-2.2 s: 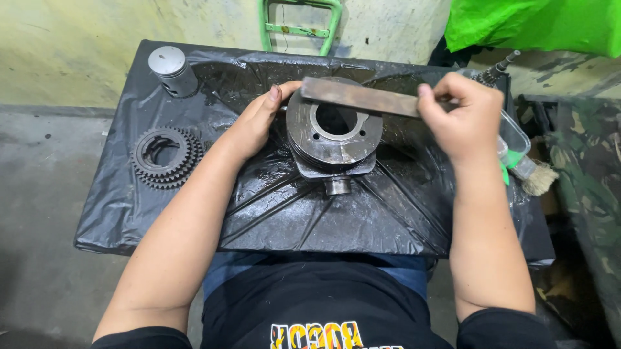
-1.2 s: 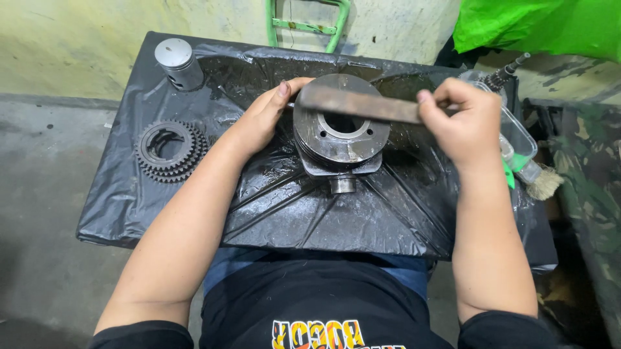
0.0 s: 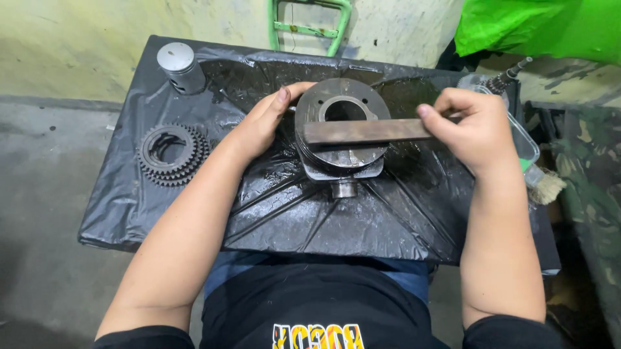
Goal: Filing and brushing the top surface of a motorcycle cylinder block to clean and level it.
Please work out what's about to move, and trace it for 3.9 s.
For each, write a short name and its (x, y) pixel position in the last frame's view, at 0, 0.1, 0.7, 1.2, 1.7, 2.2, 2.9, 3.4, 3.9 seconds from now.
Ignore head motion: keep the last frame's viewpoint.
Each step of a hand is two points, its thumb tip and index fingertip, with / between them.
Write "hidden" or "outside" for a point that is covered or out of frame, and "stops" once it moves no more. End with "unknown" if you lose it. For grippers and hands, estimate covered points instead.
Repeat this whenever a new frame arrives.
flat rusty metal file: (373, 131) (387, 109) (372, 99) (367, 123) (392, 141) (410, 135) (370, 141) (374, 137) (365, 137)
right hand: (423, 109)/(442, 126) (442, 94)/(461, 118) (429, 95)/(434, 112) (418, 105)/(438, 123) (438, 116)/(451, 131) (457, 111)/(475, 127) (411, 104)/(419, 99) (419, 97)/(426, 97) (407, 97)/(421, 103)

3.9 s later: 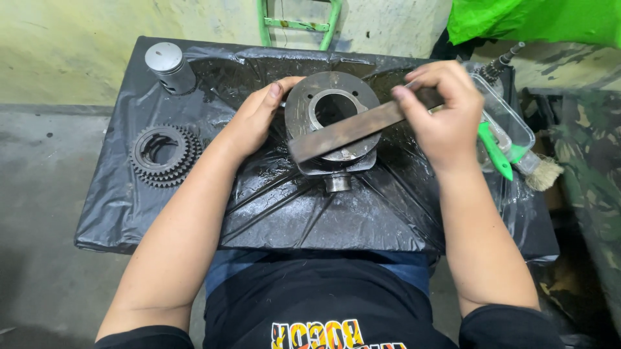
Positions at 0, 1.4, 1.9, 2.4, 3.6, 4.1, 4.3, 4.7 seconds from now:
flat rusty metal file: (356, 128) (386, 115) (391, 113) (388, 116) (354, 146) (356, 152) (386, 126) (352, 148)
right hand: (397, 86)/(411, 91) (436, 72)/(449, 92) (439, 68)/(452, 91) (434, 70)/(448, 92) (396, 91)/(412, 116) (401, 92)/(415, 121) (431, 75)/(441, 105) (396, 93)/(411, 120)

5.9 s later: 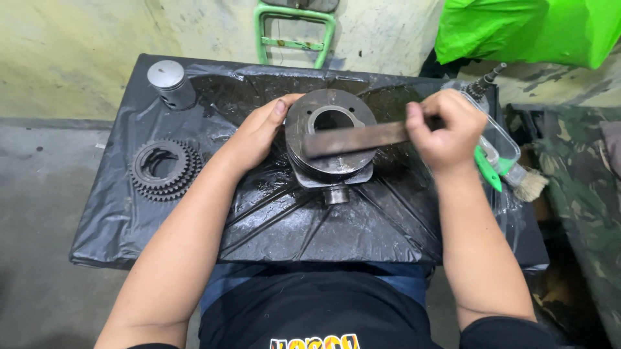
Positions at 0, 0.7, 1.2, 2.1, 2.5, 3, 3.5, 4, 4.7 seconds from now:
flat rusty metal file: (365, 139) (364, 143) (361, 139) (371, 120) (378, 142) (378, 143) (388, 146) (385, 144) (385, 133)
right hand: (410, 103)/(425, 120) (411, 104)/(426, 127) (410, 104)/(427, 126) (422, 94)/(435, 117) (420, 101)/(437, 123) (425, 101)/(439, 123) (430, 103)/(445, 127) (424, 105)/(442, 124) (432, 98)/(447, 121)

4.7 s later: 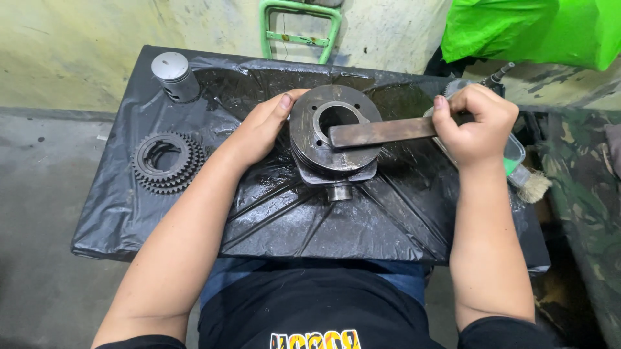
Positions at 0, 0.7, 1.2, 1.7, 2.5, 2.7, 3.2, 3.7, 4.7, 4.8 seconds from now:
flat rusty metal file: (390, 131) (367, 144) (388, 139) (381, 137) (359, 152) (377, 143) (375, 139) (364, 147) (355, 152) (352, 155)
left hand: (290, 95)/(318, 93) (291, 96)/(317, 94) (290, 97)/(316, 96) (296, 96)/(315, 90) (299, 97)/(312, 98) (297, 96)/(311, 105) (304, 92)/(317, 110) (295, 112)/(301, 114) (297, 125)/(308, 131) (298, 127)/(311, 132)
right hand: (439, 96)/(453, 120) (411, 107)/(429, 124) (438, 99)/(453, 124) (427, 101)/(441, 120) (406, 117)/(418, 128) (421, 109)/(436, 124) (419, 109)/(438, 126) (395, 124)/(402, 127) (388, 113)/(384, 123) (385, 115)/(381, 124)

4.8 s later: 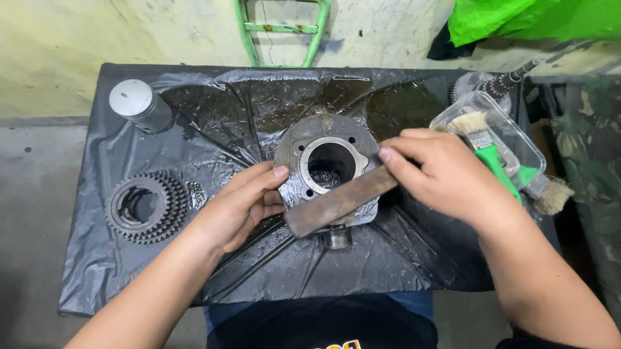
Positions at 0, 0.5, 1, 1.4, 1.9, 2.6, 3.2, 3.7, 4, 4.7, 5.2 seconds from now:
flat rusty metal file: (347, 199) (315, 221) (264, 210) (233, 208) (249, 174) (256, 181) (259, 159) (236, 184) (259, 158) (262, 174) (263, 166)
motorcycle cylinder block: (327, 174) (308, 181) (255, 172) (224, 167) (223, 172) (208, 161) (201, 156) (198, 151) (193, 149) (175, 145) (170, 147)
left hand: (283, 171)/(300, 168) (262, 180)/(280, 172) (211, 179)/(233, 174) (179, 176)/(203, 172) (158, 196)/(180, 172) (140, 166)/(140, 126) (148, 155)/(150, 115) (149, 152)/(155, 115) (148, 153)/(157, 113) (128, 161)/(150, 120) (130, 168)/(149, 123)
right hand: (383, 155)/(379, 159) (353, 170)/(368, 182) (292, 155)/(314, 166) (257, 148)/(284, 157) (273, 121)/(283, 104) (273, 127)/(275, 91) (281, 100)/(301, 98) (263, 125)/(289, 124) (286, 101)/(308, 101) (280, 114)/(301, 112) (282, 102)/(302, 103)

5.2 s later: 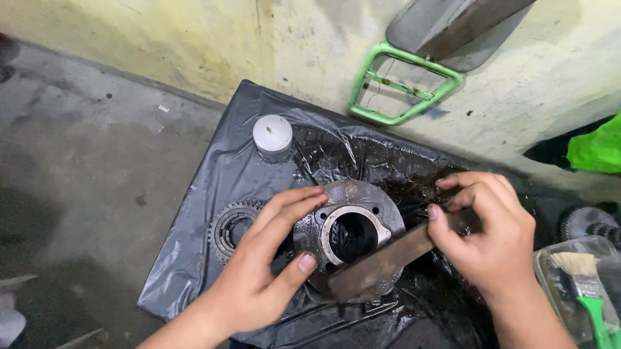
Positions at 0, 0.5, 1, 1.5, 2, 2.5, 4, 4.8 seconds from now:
flat rusty metal file: (390, 257) (387, 257) (375, 279) (379, 279) (386, 258) (388, 259) (402, 246) (364, 293)
left hand: (313, 255)/(324, 200) (313, 259)/(323, 200) (316, 259)/(326, 198) (330, 285)/(326, 200) (325, 282)/(323, 198) (322, 278)/(321, 195) (313, 259)/(302, 200) (300, 247)/(307, 215)
right hand: (434, 206)/(455, 216) (435, 205)/(459, 217) (419, 221)/(440, 232) (424, 223)/(447, 234) (444, 204)/(464, 217) (441, 206)/(462, 221) (457, 190)/(445, 205) (404, 224)/(394, 213)

